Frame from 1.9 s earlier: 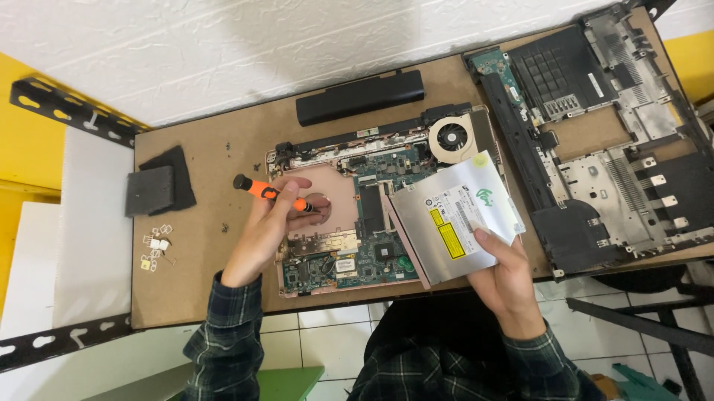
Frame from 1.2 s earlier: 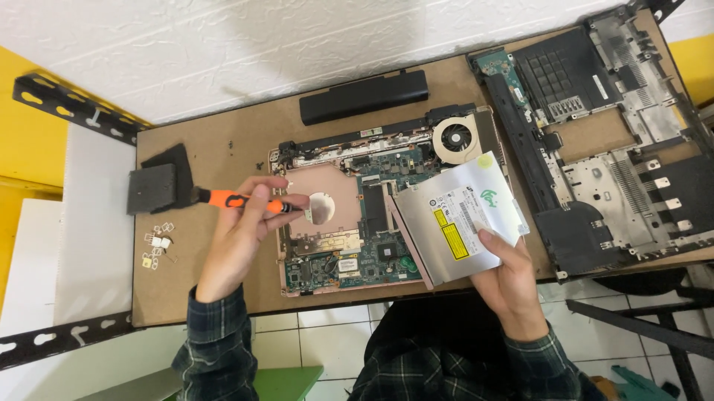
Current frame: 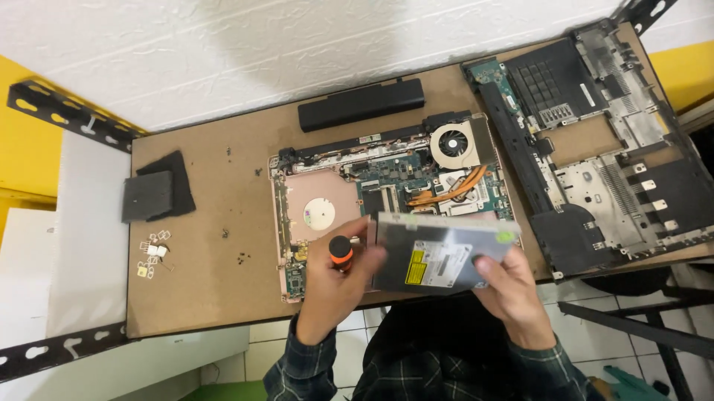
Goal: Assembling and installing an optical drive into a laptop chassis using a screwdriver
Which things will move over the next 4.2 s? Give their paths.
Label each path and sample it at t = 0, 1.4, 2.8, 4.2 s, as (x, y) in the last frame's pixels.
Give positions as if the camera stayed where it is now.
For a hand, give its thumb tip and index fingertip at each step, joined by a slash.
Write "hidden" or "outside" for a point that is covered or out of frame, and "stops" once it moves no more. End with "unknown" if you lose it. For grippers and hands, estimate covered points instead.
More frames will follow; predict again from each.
silver optical drive with pink bezel: (442, 255) (380, 287) (360, 290) (365, 288)
orange and black screwdriver: (341, 254) (285, 277) (264, 309) (271, 304)
left hand: (381, 250)/(377, 223) (347, 277)/(357, 270) (332, 288)/(338, 288) (336, 284)/(345, 284)
right hand: (481, 262)/(467, 236) (444, 265)/(427, 261) (438, 262)/(433, 251) (441, 256)/(440, 251)

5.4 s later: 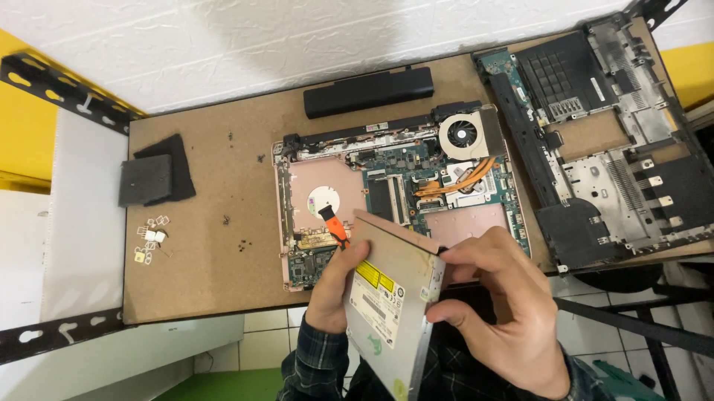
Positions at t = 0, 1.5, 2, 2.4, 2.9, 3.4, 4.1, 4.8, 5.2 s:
silver optical drive with pink bezel: (390, 301) (394, 260) (404, 266) (398, 271) (406, 261) (404, 264) (448, 242) (450, 234) (455, 229)
orange and black screwdriver: (337, 231) (299, 279) (350, 245) (347, 243) (367, 258) (365, 263) (375, 245) (384, 245) (363, 254)
left hand: (366, 248)/(384, 239) (361, 258)/(369, 255) (411, 309)/(338, 190) (408, 305)/(353, 188) (429, 319)/(374, 192) (429, 325)/(369, 192) (445, 290)/(378, 191) (434, 277)/(398, 209) (406, 262)/(392, 216)
right hand: (430, 308)/(447, 253) (427, 284)/(422, 241) (421, 285)/(423, 261) (432, 347)/(409, 268) (436, 328)/(402, 234) (437, 327)/(392, 240) (508, 272)/(460, 239) (523, 244)/(449, 207) (536, 231)/(468, 200)

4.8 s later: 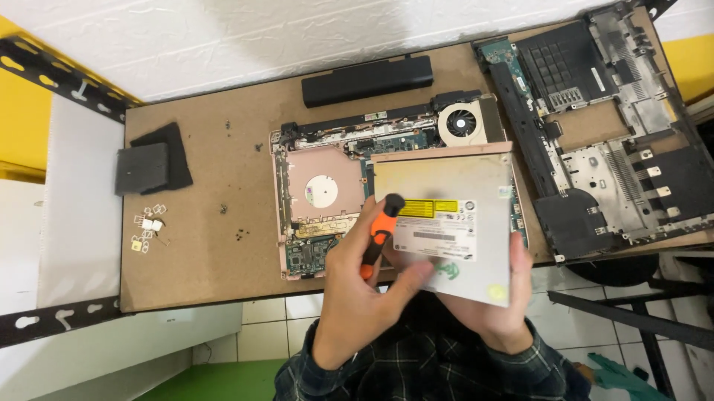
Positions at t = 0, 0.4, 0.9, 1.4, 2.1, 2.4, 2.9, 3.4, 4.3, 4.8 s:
silver optical drive with pink bezel: (446, 223) (451, 219) (446, 233) (433, 231) (430, 237) (438, 260) (459, 277) (479, 259) (471, 263) (498, 252)
orange and black screwdriver: (379, 234) (358, 243) (351, 247) (340, 264) (364, 294) (353, 341) (357, 340) (328, 284) (361, 311) (365, 284)
left hand: (429, 265)/(395, 198) (402, 251)/(388, 205) (391, 259)/(381, 214) (392, 271)/(369, 224) (392, 265)/(365, 239) (383, 274)/(392, 273) (390, 278)/(404, 274) (400, 274)/(386, 237) (418, 276)/(422, 256) (420, 273)/(414, 239)
right hand: (519, 233)/(446, 196) (532, 221)/(465, 190) (517, 221)/(453, 193) (476, 240)/(441, 217) (474, 244)/(433, 230) (532, 282)/(453, 243) (445, 312)/(485, 228) (481, 262)/(503, 251) (466, 281)/(498, 257) (515, 272)/(515, 231)

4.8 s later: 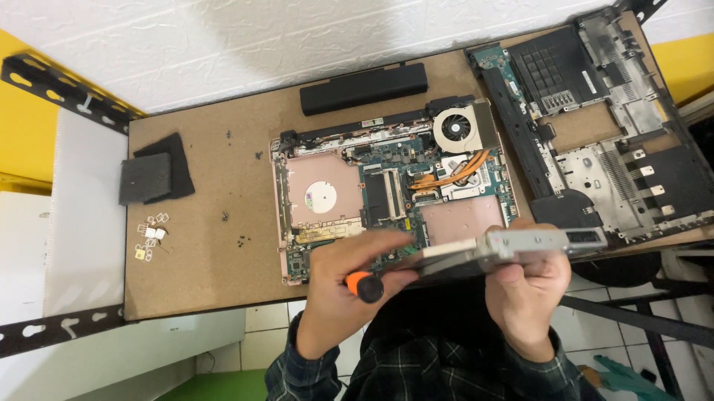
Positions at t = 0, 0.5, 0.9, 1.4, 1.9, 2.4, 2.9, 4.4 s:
silver optical drive with pink bezel: (491, 251) (479, 243) (507, 225) (510, 235) (513, 228) (516, 227) (518, 228) (534, 224)
orange and black screwdriver: (361, 284) (354, 266) (344, 199) (407, 175) (468, 162) (474, 163) (484, 171) (554, 184)
left hand: (416, 273)/(409, 239) (402, 250)/(409, 244) (355, 209)/(366, 176) (438, 196)/(439, 172) (500, 183)/(502, 165) (508, 181)/(509, 167) (517, 191)/(519, 185) (565, 219)/(531, 198)
right hand: (508, 270)/(508, 231) (485, 263)/(499, 230) (519, 237)/(537, 226) (508, 237)/(519, 231) (510, 231)/(519, 225) (512, 232)/(522, 226) (512, 233)/(521, 227) (591, 243)/(593, 166)

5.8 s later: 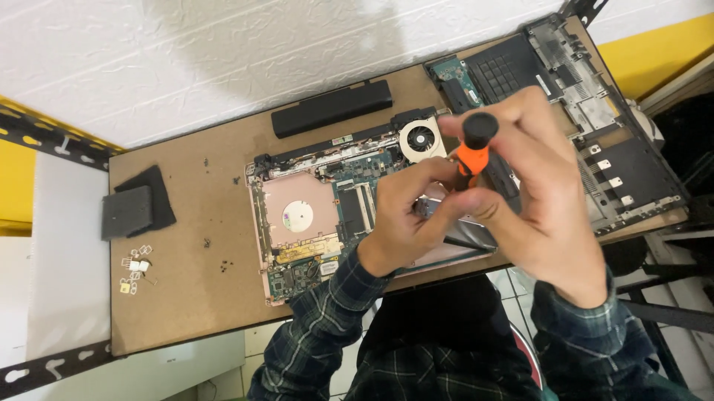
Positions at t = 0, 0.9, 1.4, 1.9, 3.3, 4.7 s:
orange and black screwdriver: (470, 162) (483, 168) (468, 172) (468, 165) (476, 164) (433, 151)
left hand: (469, 197)/(464, 188) (473, 201)/(469, 187) (480, 199)/(449, 196) (477, 204)/(460, 189) (476, 203)/(486, 164) (467, 198)/(457, 179)
right hand: (464, 199)/(445, 121) (449, 192)/(452, 137) (462, 168)/(449, 149) (478, 170)/(469, 122) (486, 168)/(454, 149) (456, 226)/(464, 215)

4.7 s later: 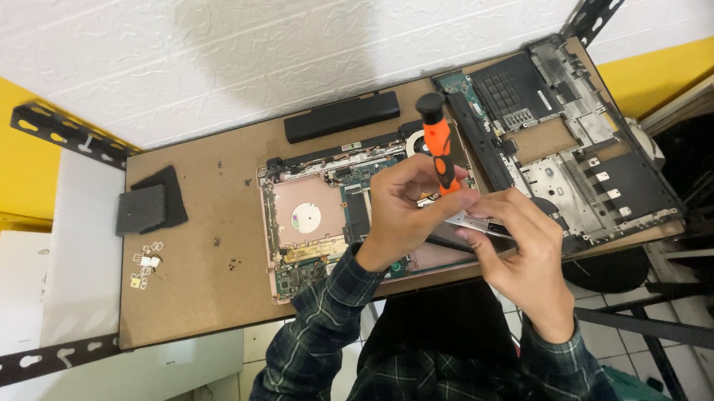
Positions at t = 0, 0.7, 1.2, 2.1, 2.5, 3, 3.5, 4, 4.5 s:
silver optical drive with pink bezel: (469, 231) (438, 237) stops
orange and black screwdriver: (441, 154) (199, 249) (180, 293) (198, 256) (194, 254) (253, 216) (261, 222) (258, 227) (251, 220)
left hand: (471, 197)/(462, 180) (250, 257)/(236, 254) (219, 298)/(211, 307) (235, 265)/(228, 273) (229, 254)/(227, 248) (282, 226)/(277, 221) (283, 228)/(281, 225) (284, 228)/(284, 227) (275, 221)/(277, 218)

